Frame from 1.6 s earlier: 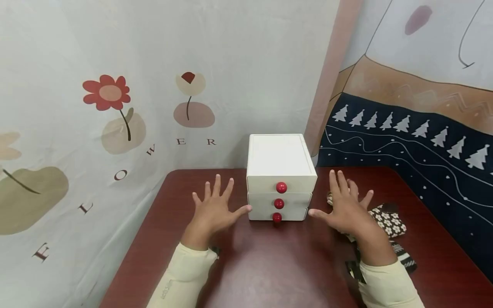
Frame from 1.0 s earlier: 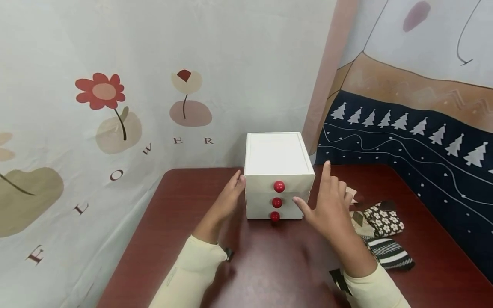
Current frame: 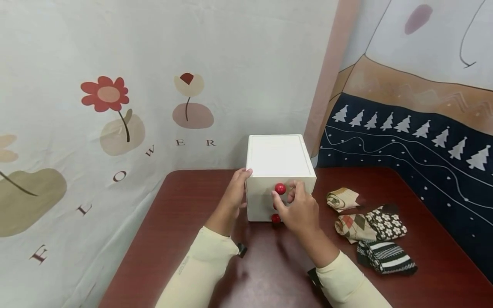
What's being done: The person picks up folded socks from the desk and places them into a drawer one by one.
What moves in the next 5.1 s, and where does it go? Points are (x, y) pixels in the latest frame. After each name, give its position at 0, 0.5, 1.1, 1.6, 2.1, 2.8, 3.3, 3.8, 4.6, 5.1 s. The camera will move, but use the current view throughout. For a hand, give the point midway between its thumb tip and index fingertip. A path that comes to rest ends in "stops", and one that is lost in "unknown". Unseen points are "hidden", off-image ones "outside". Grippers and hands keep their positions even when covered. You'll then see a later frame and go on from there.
white drawer with red knob: (280, 186) (281, 187) (281, 197) (283, 207) stops
beige argyle folded socks: (354, 227) (354, 227) (354, 227) (354, 227) (354, 227) (354, 227) (354, 227) (347, 228) (343, 228) (341, 228)
right hand: (275, 190) (273, 192) (274, 205) (275, 215) (275, 217) (320, 223) (350, 213) (350, 222) (349, 228) (345, 226)

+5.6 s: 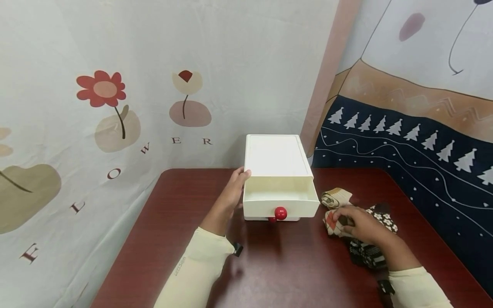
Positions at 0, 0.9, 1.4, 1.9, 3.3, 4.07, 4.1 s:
beige argyle folded socks: (338, 222) (336, 217) (328, 222) (309, 204) (260, 181) (260, 189) (260, 189)
right hand: (332, 227) (329, 223) (321, 230) (304, 209) (254, 186) (255, 196) (255, 196)

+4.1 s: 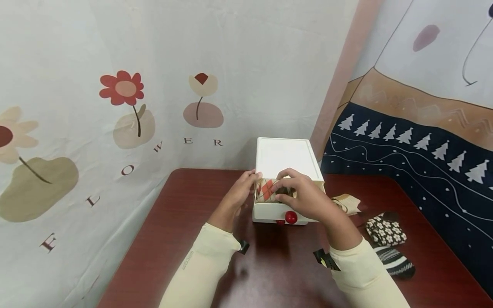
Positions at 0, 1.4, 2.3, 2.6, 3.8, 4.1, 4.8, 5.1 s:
black and white striped folded socks: (394, 262) (394, 262) (394, 262) (394, 262) (389, 263) (384, 263) stops
right hand: (267, 197) (281, 186) (331, 185) (343, 206) (378, 254) (374, 259) (371, 261) (367, 258)

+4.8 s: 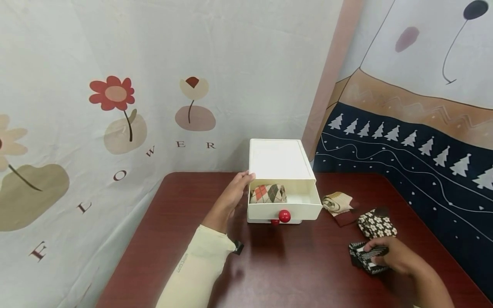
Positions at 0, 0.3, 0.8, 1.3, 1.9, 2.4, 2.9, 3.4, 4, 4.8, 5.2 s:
black and white striped folded socks: (369, 257) (368, 256) (366, 238) (363, 226) (358, 202) (334, 186) (310, 183) (301, 187) (298, 189) (297, 191) (297, 192)
right hand: (363, 256) (359, 253) (355, 239) (354, 226) (354, 197) (330, 182) (306, 175) (296, 179) (290, 185) (302, 194) (301, 199)

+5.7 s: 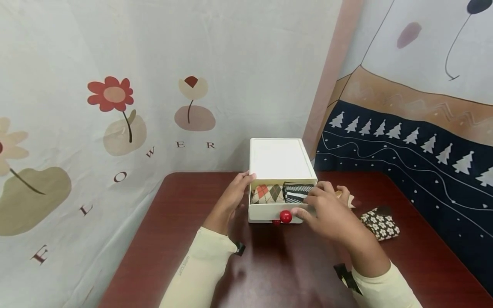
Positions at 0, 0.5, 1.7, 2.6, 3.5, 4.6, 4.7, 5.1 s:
white drawer with red knob: (286, 210) (286, 210) (284, 202) (283, 189) stops
white drawer with red knob: hidden hidden (273, 207) (273, 207) (273, 207) (281, 208) (281, 209) (282, 214)
right hand: (291, 210) (283, 208) (277, 209) (275, 193) (275, 197) (274, 216) (274, 218) (274, 225)

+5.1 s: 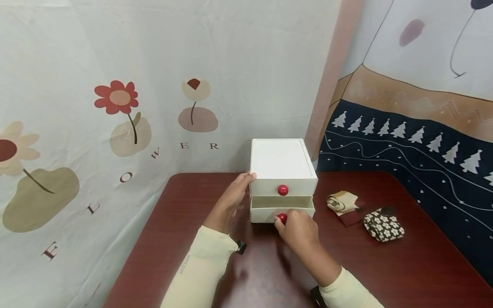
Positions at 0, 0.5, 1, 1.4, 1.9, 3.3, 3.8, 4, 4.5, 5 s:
white drawer with red knob: (282, 214) (283, 223) (284, 228) stops
right hand: (276, 224) (276, 234) (278, 240) (280, 245) (311, 251) (375, 226) (372, 228) (372, 228) (373, 227) (365, 225)

